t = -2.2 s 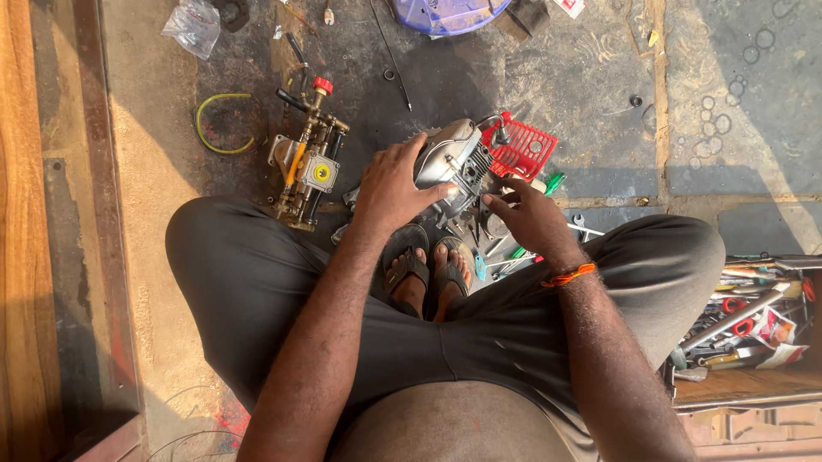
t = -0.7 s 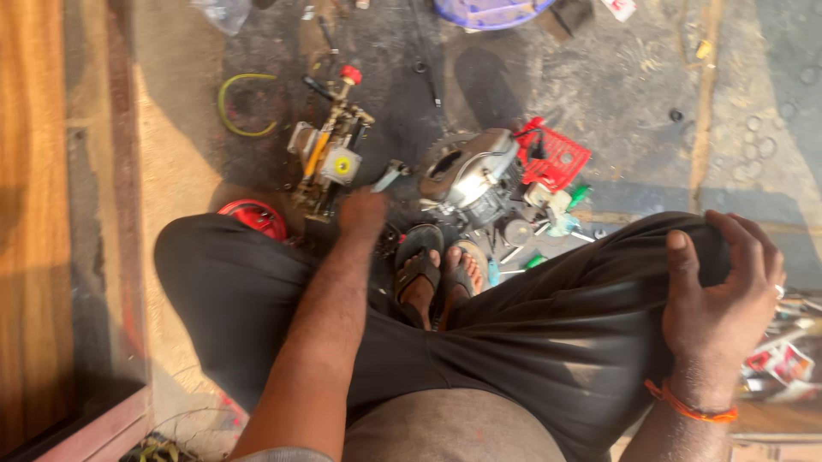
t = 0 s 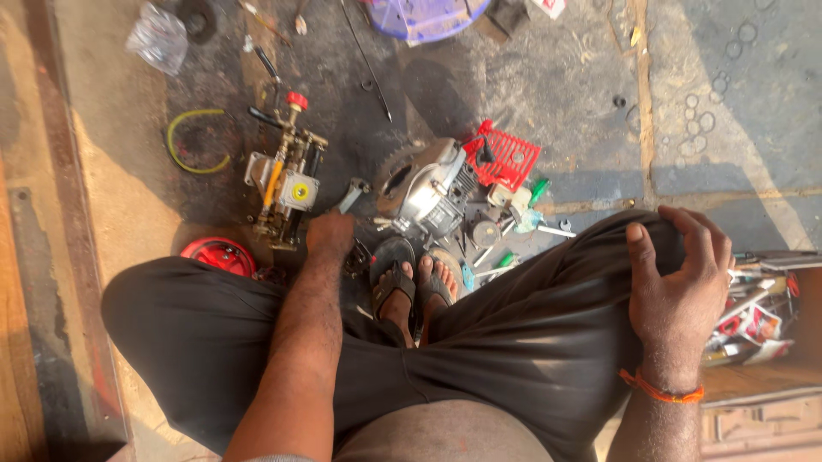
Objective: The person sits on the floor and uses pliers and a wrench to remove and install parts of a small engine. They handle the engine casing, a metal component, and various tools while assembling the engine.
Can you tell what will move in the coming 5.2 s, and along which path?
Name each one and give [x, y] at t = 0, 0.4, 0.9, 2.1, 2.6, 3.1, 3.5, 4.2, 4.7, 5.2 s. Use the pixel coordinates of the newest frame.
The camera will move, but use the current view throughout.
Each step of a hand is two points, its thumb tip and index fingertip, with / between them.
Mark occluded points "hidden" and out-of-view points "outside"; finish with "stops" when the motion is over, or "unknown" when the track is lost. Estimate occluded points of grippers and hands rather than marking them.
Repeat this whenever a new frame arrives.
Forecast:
small black intake flange: hidden hidden [352, 217] [428, 257] [430, 251] [432, 245] [428, 254] [477, 190] [465, 192] [466, 194]
left hand: [347, 233]/[349, 223] [354, 222]/[334, 205] [342, 213]/[337, 198] [419, 250]/[434, 238] [413, 242]/[430, 238] [428, 256]/[427, 239] [434, 262]/[439, 245] [425, 256]/[424, 238] [432, 260]/[429, 246] [440, 259]/[432, 249]
right hand: [630, 230]/[664, 217] [631, 232]/[663, 218] [572, 288]/[612, 238] [429, 284]/[440, 229] [440, 267]/[446, 236] [448, 255]/[451, 233] [440, 271]/[440, 244] [480, 204]/[493, 189] [465, 201]/[480, 189] [461, 203]/[477, 192]

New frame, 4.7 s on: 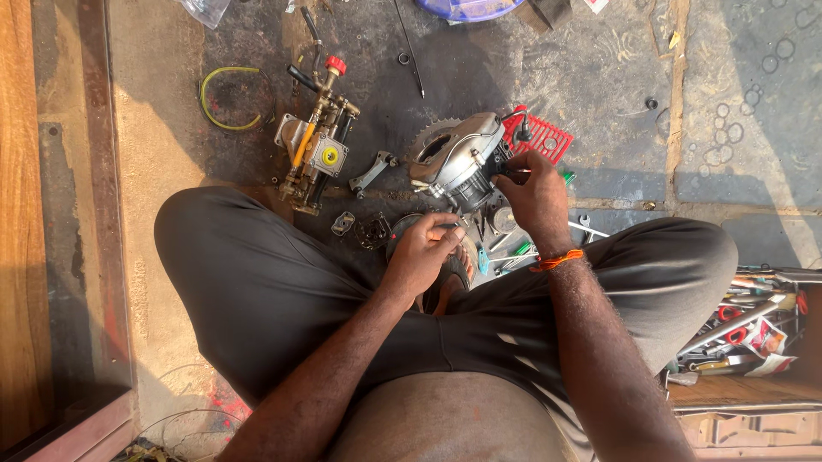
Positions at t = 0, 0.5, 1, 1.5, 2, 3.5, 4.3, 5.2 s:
teal T-handle wrench: hidden hidden hidden hidden hidden hidden outside [567, 142]
left hand: [460, 231]/[455, 220] [467, 233]/[457, 224] [504, 173]/[484, 121] [498, 166]/[466, 124] [496, 166]/[465, 125] [499, 164]/[467, 123] [499, 166]/[469, 126] [497, 174]/[465, 126]
right hand: [496, 180]/[511, 169] [492, 181]/[508, 172] [496, 179]/[508, 166] [529, 172]/[540, 153] [685, 238]/[666, 220] [694, 284]/[695, 282] outside [550, 143]/[564, 144]

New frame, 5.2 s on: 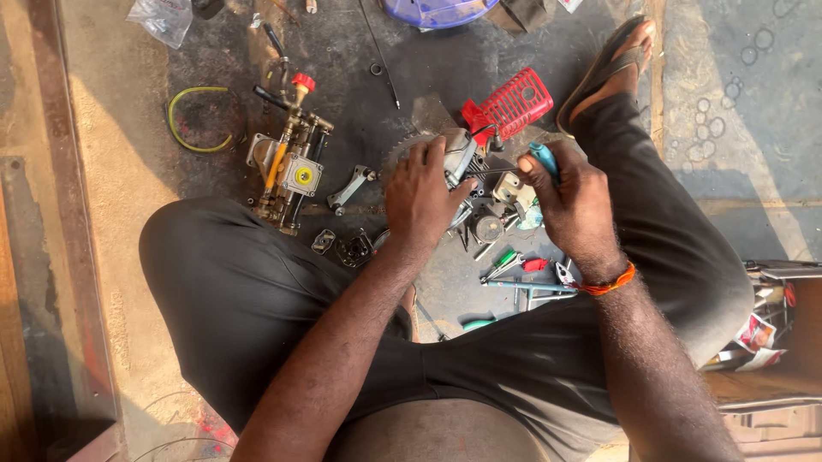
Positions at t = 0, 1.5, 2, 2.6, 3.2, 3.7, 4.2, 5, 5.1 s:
teal T-handle wrench: [537, 160] [531, 170] [534, 179] [538, 178] [542, 164] [550, 167] [548, 169] [535, 170] [535, 164]
left hand: [473, 189]/[437, 141] [475, 185]/[435, 139] [475, 184]/[434, 139] [475, 184]/[446, 130] [485, 208]/[463, 168] [482, 199]/[465, 168] stops
right hand: [519, 163]/[535, 162] [539, 213]/[525, 165] [527, 169]/[523, 138] [525, 145]/[527, 130] [526, 173]/[539, 141] [539, 211]/[539, 162] [548, 199]/[548, 137] [535, 189]/[537, 144] [532, 188]/[536, 137]

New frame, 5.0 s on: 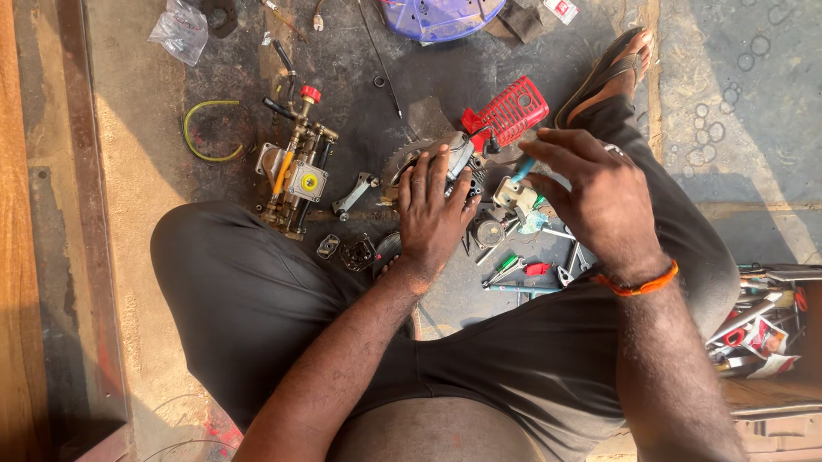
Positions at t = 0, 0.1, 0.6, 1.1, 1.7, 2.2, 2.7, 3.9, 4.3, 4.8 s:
teal T-handle wrench: [525, 167] [525, 161] [529, 159] [532, 165] [535, 168] [542, 162] [561, 153] [547, 198] [531, 202] [545, 199]
left hand: [480, 199]/[463, 171] [479, 199]/[463, 170] [481, 200]/[464, 169] [480, 203]/[466, 171] [480, 201]/[466, 172] [479, 202]/[465, 169] [475, 203]/[470, 166] [478, 204]/[477, 153] stops
right hand: [526, 186]/[526, 142] [523, 184]/[525, 136] [517, 168]/[530, 129] [530, 153]/[534, 129] [536, 186]/[545, 152] [536, 155]/[553, 172] [549, 160]/[562, 156] [534, 202]/[543, 162] [521, 230]/[516, 184] [533, 201]/[540, 147]

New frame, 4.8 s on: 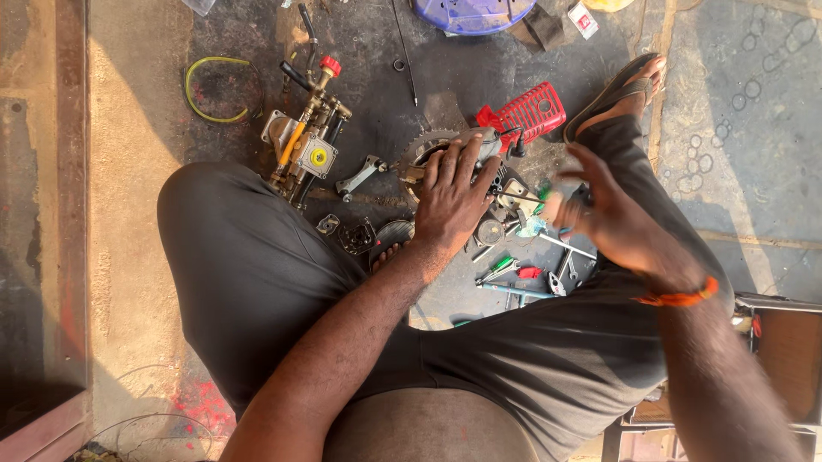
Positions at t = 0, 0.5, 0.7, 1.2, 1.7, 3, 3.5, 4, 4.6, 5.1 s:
left hand: [491, 197]/[495, 154] [490, 200]/[493, 156] [490, 201]/[491, 148] [468, 192]/[473, 132] [465, 179]/[475, 131] [483, 199]/[466, 135] stops
right hand: [555, 204]/[565, 153] [554, 186]/[548, 166] [561, 230]/[562, 173] [562, 231]/[560, 165] [559, 221]/[564, 162] [563, 208]/[552, 180] [564, 212]/[568, 184] [562, 211]/[549, 193] [567, 222]/[569, 163] [564, 202]/[566, 167]

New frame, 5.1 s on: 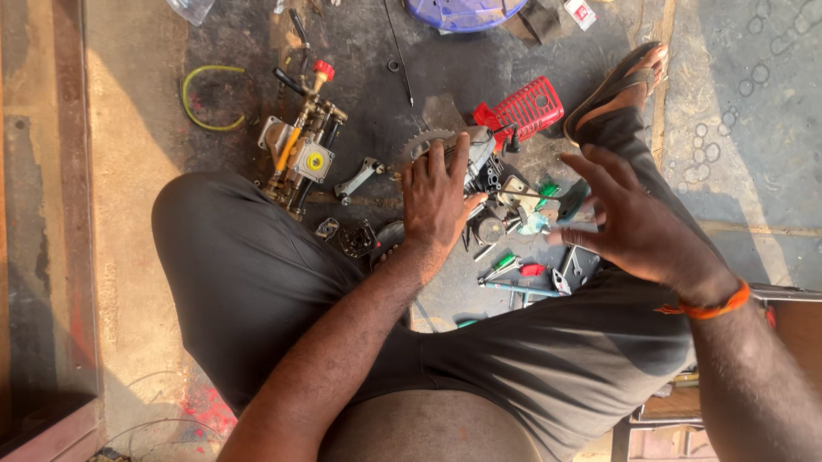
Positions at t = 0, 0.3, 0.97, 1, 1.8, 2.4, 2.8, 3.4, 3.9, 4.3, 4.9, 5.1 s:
teal T-handle wrench: [570, 201] [563, 202] [552, 197] [551, 197] [564, 200] [572, 196] [570, 196] [557, 204] [484, 256] [535, 234] [534, 200] [556, 200]
left hand: [485, 199]/[458, 133] [486, 198]/[460, 133] [485, 198]/[460, 133] [485, 198]/[460, 133] [485, 199]/[461, 133] [484, 198]/[460, 135] [484, 198]/[461, 133] [477, 184]/[456, 134] [482, 184]/[455, 132] [481, 185]/[455, 132] [475, 188]/[469, 125] [472, 186]/[472, 128]
right hand: [560, 201]/[561, 163] [556, 182]/[552, 162] [546, 193]/[550, 164] [546, 194]/[549, 168] [560, 174]/[548, 167] [567, 218]/[571, 149] [562, 208]/[572, 153] [554, 176]/[543, 164] [493, 239]/[519, 176] [488, 214]/[505, 178] [484, 197]/[492, 172] [482, 194]/[497, 179]

